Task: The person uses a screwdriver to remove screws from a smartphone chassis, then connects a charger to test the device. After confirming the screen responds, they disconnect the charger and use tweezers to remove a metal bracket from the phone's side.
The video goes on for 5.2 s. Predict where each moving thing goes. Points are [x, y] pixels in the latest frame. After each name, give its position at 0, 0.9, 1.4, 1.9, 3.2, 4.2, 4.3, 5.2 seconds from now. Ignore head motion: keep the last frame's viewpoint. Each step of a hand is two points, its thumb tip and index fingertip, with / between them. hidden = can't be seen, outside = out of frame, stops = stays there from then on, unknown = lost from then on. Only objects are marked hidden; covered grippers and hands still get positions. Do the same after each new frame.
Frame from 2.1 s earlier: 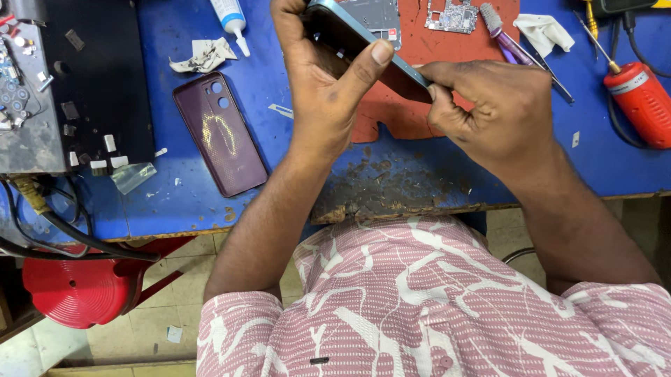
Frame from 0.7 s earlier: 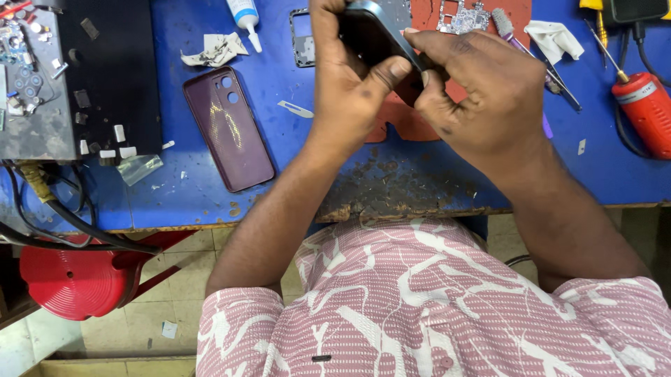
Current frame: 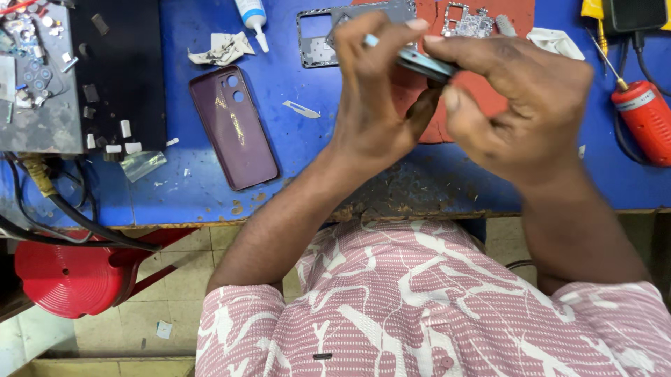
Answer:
phone chassis with screen and battery: [417, 65] [434, 112] [439, 114] [441, 115] [407, 112] [424, 115] [424, 115] [430, 96]
light blue phone frame: [414, 59] [424, 111] [430, 112] [435, 113] [396, 113] [392, 74] [324, 64] [312, 39]
left hand: [439, 84]/[419, 28] [385, 127]/[418, 61] [390, 133]/[423, 70] [386, 128]/[420, 72] [391, 139]/[410, 64] [371, 112]/[362, 53] [346, 73]/[331, 57] unknown
right hand: [452, 82]/[444, 48] [490, 117]/[476, 112] [469, 111]/[470, 101] [467, 109]/[470, 71] [414, 137]/[404, 131] [484, 88]/[481, 68] [497, 86]/[509, 59] [436, 138]/[458, 86]

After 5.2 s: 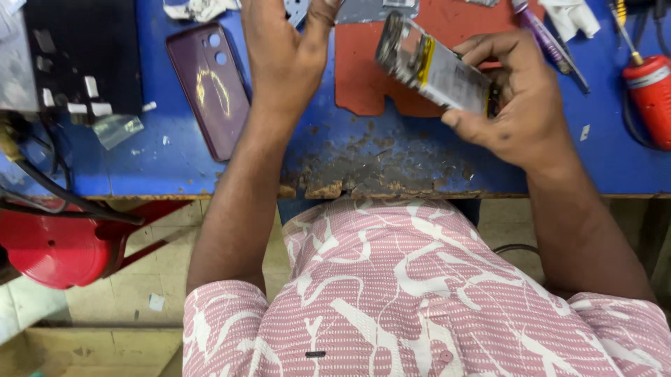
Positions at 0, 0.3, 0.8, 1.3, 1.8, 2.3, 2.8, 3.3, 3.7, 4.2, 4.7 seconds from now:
phone chassis with screen and battery: [438, 71] [445, 26] [445, 28] [419, 29] [426, 30] [414, 47] [418, 47] [425, 50] [423, 49] [423, 55] [426, 55]
light blue phone frame: [310, 1] outside stops
metal tweezers: [572, 69] [572, 69] [572, 69] [572, 69] [569, 53] [569, 74] [540, 99] [514, 106] [511, 109] [526, 99] [524, 101]
right hand: [442, 118]/[470, 61] [480, 80]/[485, 40] [469, 69]/[462, 44] [442, 80]/[438, 53] [587, 95]/[605, 86] [573, 78]/[582, 74] [492, 74]/[513, 67] [461, 76]/[487, 71] [459, 78]/[484, 73] [475, 77]/[498, 65] [477, 77]/[500, 66]

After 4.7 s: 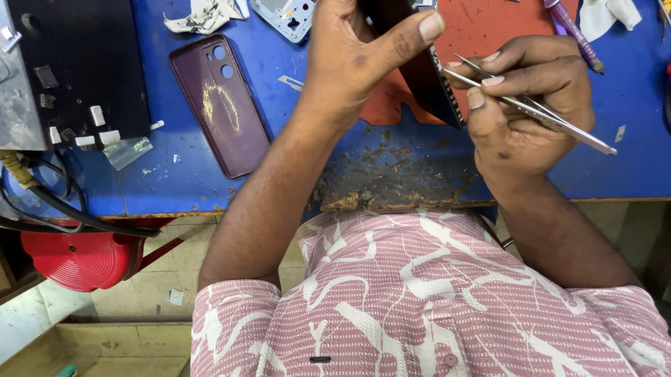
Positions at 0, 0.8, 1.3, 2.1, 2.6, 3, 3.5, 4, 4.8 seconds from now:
metal tweezers: [529, 109] [521, 112] [520, 112] [515, 114] [515, 113] [518, 111] [518, 110] [516, 111] [524, 107]
left hand: [429, 28]/[412, 9] [431, 53]/[407, 32] [426, 53]/[402, 36] [425, 51]/[405, 32] [426, 53]/[405, 32] [427, 51]/[403, 34] [428, 49]/[405, 32] [427, 49]/[406, 29] [433, 50]/[414, 23]
right hand: [477, 88]/[502, 75] [464, 91]/[487, 81] [463, 87]/[482, 81] [454, 87]/[481, 87] [458, 83]/[483, 82] [462, 87]/[484, 80] [463, 88]/[486, 82] [464, 83]/[485, 81] [470, 88]/[494, 80]

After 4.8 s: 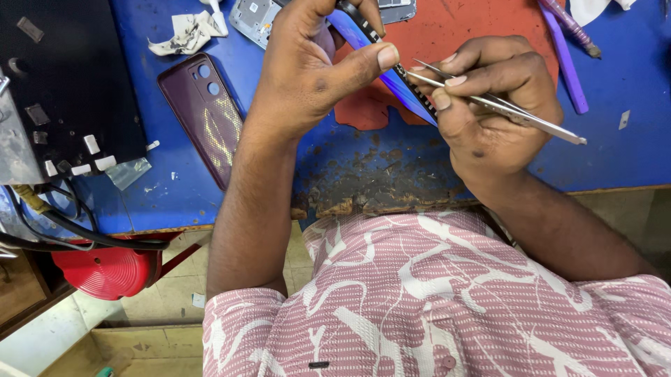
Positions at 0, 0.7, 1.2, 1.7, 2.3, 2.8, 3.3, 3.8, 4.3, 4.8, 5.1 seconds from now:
phone chassis with screen and battery: [388, 67] [386, 67] [386, 67] [381, 64] [372, 74] [410, 73] [422, 93] [454, 97] stops
light blue phone frame: [255, 18] [255, 18] [255, 18] [255, 18] [255, 18] [271, 12] [285, 7] [403, 43] [454, 68] [463, 65] [466, 55]
metal tweezers: [497, 105] [489, 110] [490, 107] [486, 107] [488, 123] [489, 133] [475, 160] [589, 22] hidden hidden hidden
left hand: [397, 54]/[375, 28] [395, 54]/[375, 23] [394, 54]/[373, 21] [391, 54]/[370, 24] [383, 41]/[361, 26] unknown
right hand: [440, 89]/[465, 79] [435, 91]/[456, 82] [439, 93]/[457, 82] [433, 89]/[451, 79] [449, 86]/[448, 68] [465, 85]/[471, 76] [452, 133]/[454, 106] [525, 2]/outside outside outside/[522, 19] [527, 5]/[513, 10]

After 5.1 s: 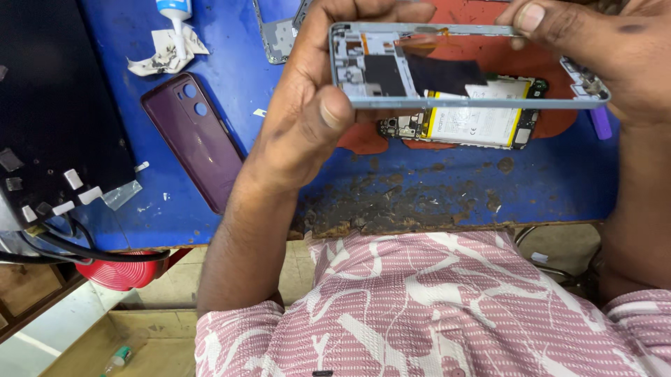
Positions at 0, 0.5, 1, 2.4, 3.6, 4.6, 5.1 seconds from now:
phone chassis with screen and battery: [463, 115] [463, 115] [463, 115] outside hidden outside outside
light blue phone frame: [467, 66] [430, 64] [160, 34] hidden [396, 6] [388, 104] [388, 104]
metal tweezers: hidden [595, 8] hidden hidden hidden [451, 196] [468, 184]
left hand: [335, 110]/[375, 15] [376, 99]/outside [204, 30]/outside unknown
right hand: [530, 18]/[516, 22] [508, 12]/[503, 19] [537, 4]/[533, 12] outside [445, 59]/outside [413, 160]/[410, 159] [423, 152]/[422, 147]

